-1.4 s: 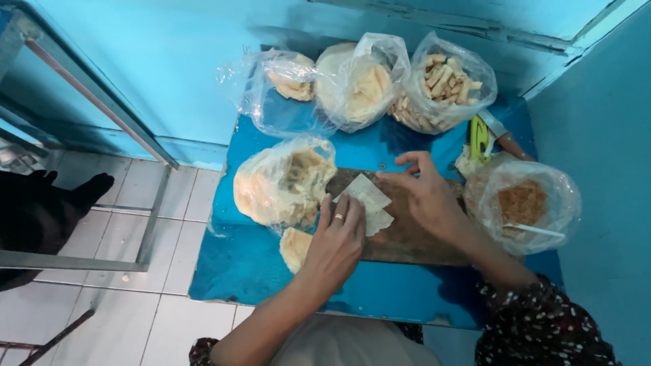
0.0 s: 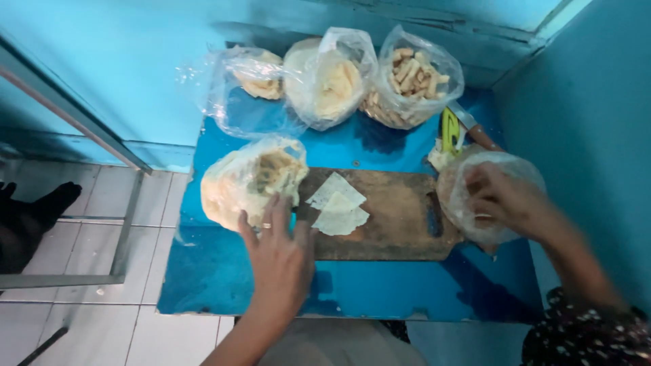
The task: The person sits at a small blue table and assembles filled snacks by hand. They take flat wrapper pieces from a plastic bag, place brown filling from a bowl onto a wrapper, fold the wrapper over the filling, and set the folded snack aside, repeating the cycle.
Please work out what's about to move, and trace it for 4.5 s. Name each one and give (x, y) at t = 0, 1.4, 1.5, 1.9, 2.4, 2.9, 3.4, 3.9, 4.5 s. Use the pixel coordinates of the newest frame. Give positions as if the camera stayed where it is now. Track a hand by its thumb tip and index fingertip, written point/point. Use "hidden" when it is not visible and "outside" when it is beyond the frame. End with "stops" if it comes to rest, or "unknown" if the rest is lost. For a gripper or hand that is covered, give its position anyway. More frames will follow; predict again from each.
thin wrapper piece for a rolled snack: (341, 217) (341, 217) (341, 217) (341, 217) (350, 218) stops
left hand: (313, 230)/(304, 228) (317, 227)/(311, 232) (317, 228)/(312, 233) (315, 233)/(316, 228) (335, 228)/(336, 215) (342, 227)/(342, 212) (339, 232)/(336, 225) (338, 230)/(337, 223) (343, 232)/(342, 226)
right hand: (473, 204)/(470, 180) (347, 244)/(337, 218) (356, 240)/(341, 218) (377, 214)/(377, 181) (370, 215)/(372, 182) (367, 215)/(369, 182) (370, 214)/(372, 184) (376, 217)/(374, 182) (375, 216)/(378, 180)

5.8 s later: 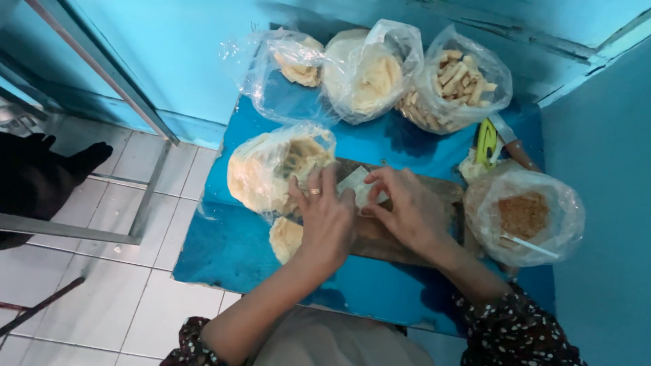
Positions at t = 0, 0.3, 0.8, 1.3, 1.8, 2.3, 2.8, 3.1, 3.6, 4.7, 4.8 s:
thin wrapper piece for a rolled snack: (363, 201) (359, 204) (358, 199) (360, 192) (363, 194) (363, 190) (362, 183) (369, 177) (425, 132) hidden hidden
left hand: (349, 208)/(348, 199) (343, 221)/(341, 215) (347, 208)/(346, 203) (351, 206)/(349, 198) (354, 198)/(351, 197) (348, 194)/(348, 184) (345, 208)/(349, 186) (343, 212)/(345, 199) (343, 210)/(344, 197) (341, 209)/(345, 194) (324, 198)/(325, 179)
right hand: (369, 208)/(372, 182) (369, 213)/(368, 195) (364, 203)/(371, 185) (368, 196)/(371, 177) (365, 192)/(373, 174) (368, 184)/(366, 168) (379, 205)/(366, 184) (385, 172)/(385, 131) (435, 127)/(441, 99) (487, 223)/(489, 184) (485, 225)/(486, 186)

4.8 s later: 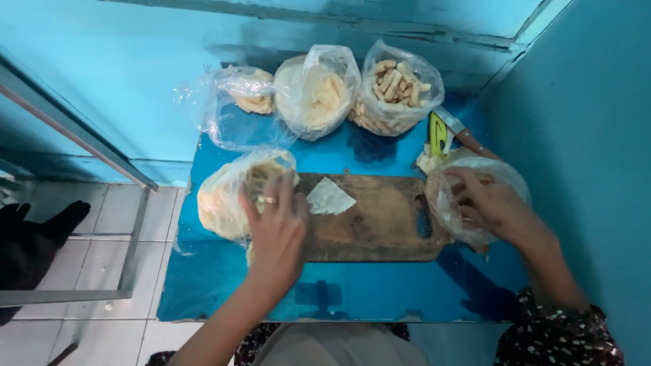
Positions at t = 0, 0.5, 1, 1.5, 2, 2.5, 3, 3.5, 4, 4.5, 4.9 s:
thin wrapper piece for a rolled snack: (330, 198) (330, 198) (330, 198) (330, 198) (334, 197) (333, 198) (329, 195) (323, 193) (327, 191) (326, 187) (323, 185)
left hand: (297, 215)/(295, 197) (304, 205)/(301, 203) (308, 201)/(304, 199) (310, 204)/(306, 194) (316, 204)/(321, 197) (317, 203)/(328, 188) (321, 209)/(320, 201) (312, 206)/(310, 194) (324, 200)/(319, 191) stops
right hand: (456, 212)/(448, 176) (471, 180)/(490, 141) (331, 205)/(324, 177) (349, 197)/(346, 165) (354, 202)/(353, 164) (351, 194)/(357, 160) (340, 202)/(345, 165) (335, 211)/(326, 186) (337, 209)/(331, 172) (330, 199)/(330, 162) (339, 202)/(334, 177)

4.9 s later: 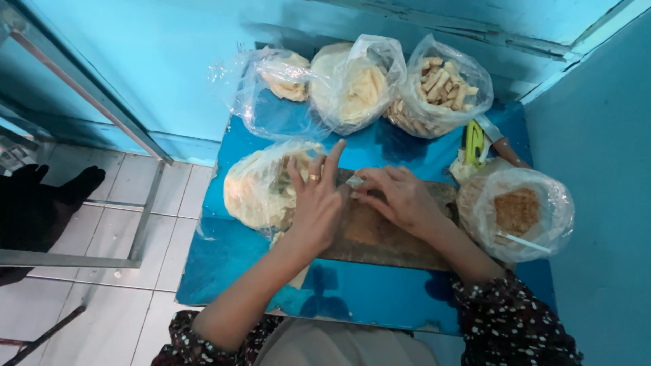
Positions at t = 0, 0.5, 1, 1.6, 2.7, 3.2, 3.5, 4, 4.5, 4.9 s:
thin wrapper piece for a rolled snack: (354, 183) (355, 179) (357, 181) (359, 179) (368, 159) (378, 182) (382, 184) (356, 247) (351, 242) (349, 237)
left hand: (346, 198)/(345, 187) (346, 181)/(345, 173) (347, 187)/(343, 178) (353, 184)/(348, 181) (345, 160)/(343, 136) (368, 186)/(372, 155) (366, 188)/(370, 175) (334, 254)/(335, 248) (339, 253)/(343, 240) (339, 247)/(344, 224)
right hand: (364, 200)/(363, 175) (361, 182)/(362, 163) (363, 190)/(366, 168) (366, 186)/(370, 162) (371, 161)/(366, 129) (385, 181)/(373, 150) (389, 179)/(374, 152) (375, 252)/(369, 220) (361, 255)/(364, 232) (358, 240)/(362, 221)

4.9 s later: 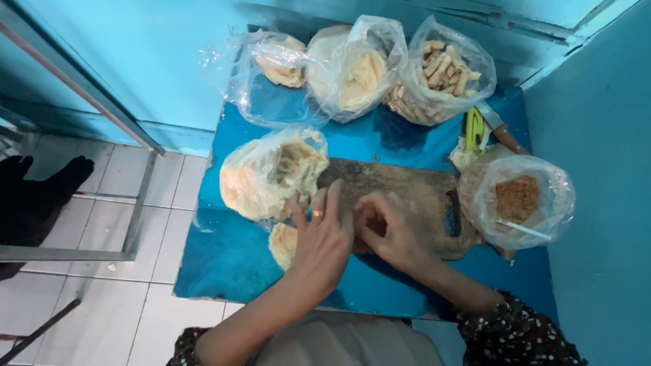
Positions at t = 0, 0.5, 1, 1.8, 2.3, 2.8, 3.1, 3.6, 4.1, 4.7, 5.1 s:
thin wrapper piece for a rolled snack: (349, 227) (346, 220) (345, 218) hidden hidden hidden hidden (389, 209) hidden hidden hidden
small stack of pale wrapper pieces: (284, 246) (284, 246) (284, 246) (284, 246) (284, 246) (284, 246) (284, 246) (284, 246) (284, 246) (313, 233) (398, 181)
left hand: (338, 237)/(343, 213) (332, 214)/(336, 196) (262, 243)/(256, 236) (345, 245)/(346, 238) (293, 278)/(283, 257) (277, 265)/(265, 250) (277, 269)/(266, 255) (363, 248)/(361, 227) (217, 253)/(203, 240) (253, 262)/(244, 243) (313, 263)/(315, 243)
right hand: (358, 230)/(361, 210) (368, 231)/(360, 208) (353, 226)/(343, 200) (359, 238)/(349, 205) (482, 59)/(493, 25) (447, 88)/(446, 56) (449, 80)/(459, 44) (397, 204)/(384, 173) (412, 107)/(428, 70) (339, 230)/(329, 210) (406, 190)/(401, 164)

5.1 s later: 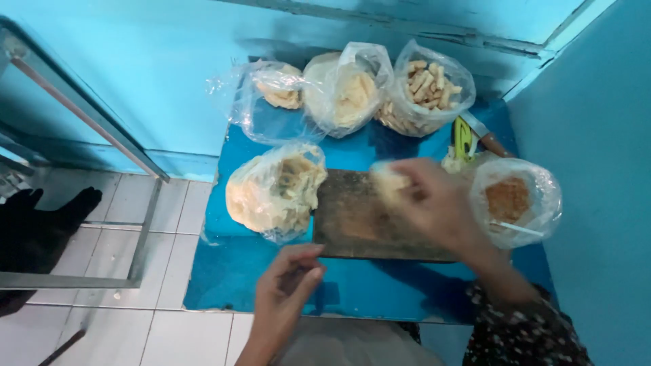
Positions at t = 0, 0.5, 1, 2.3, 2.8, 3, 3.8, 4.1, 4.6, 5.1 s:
small stack of pale wrapper pieces: (392, 185) (346, 219) (350, 225) (346, 224) (343, 234) (310, 238) (328, 242) (330, 233) (335, 240) (333, 245)
thin triangular wrapper piece: hidden hidden hidden hidden (371, 205) (383, 182) (346, 194) stops
left hand: (318, 273)/(318, 253) (324, 229)/(351, 221) (307, 237)/(350, 208) (331, 238)/(351, 236) (319, 242)/(336, 245) (284, 249)/(301, 247) (305, 256)/(316, 243) (321, 252)/(331, 246) (320, 248)/(331, 246) (324, 253)/(326, 245)
right hand: (402, 198)/(396, 173) (370, 224)/(362, 211) (349, 266)/(354, 210) (362, 246)/(362, 226) (388, 196)/(377, 192) (400, 169)/(391, 165) (357, 210)/(363, 191) (346, 244)/(344, 231) (360, 221)/(356, 220) (369, 220)/(366, 216)

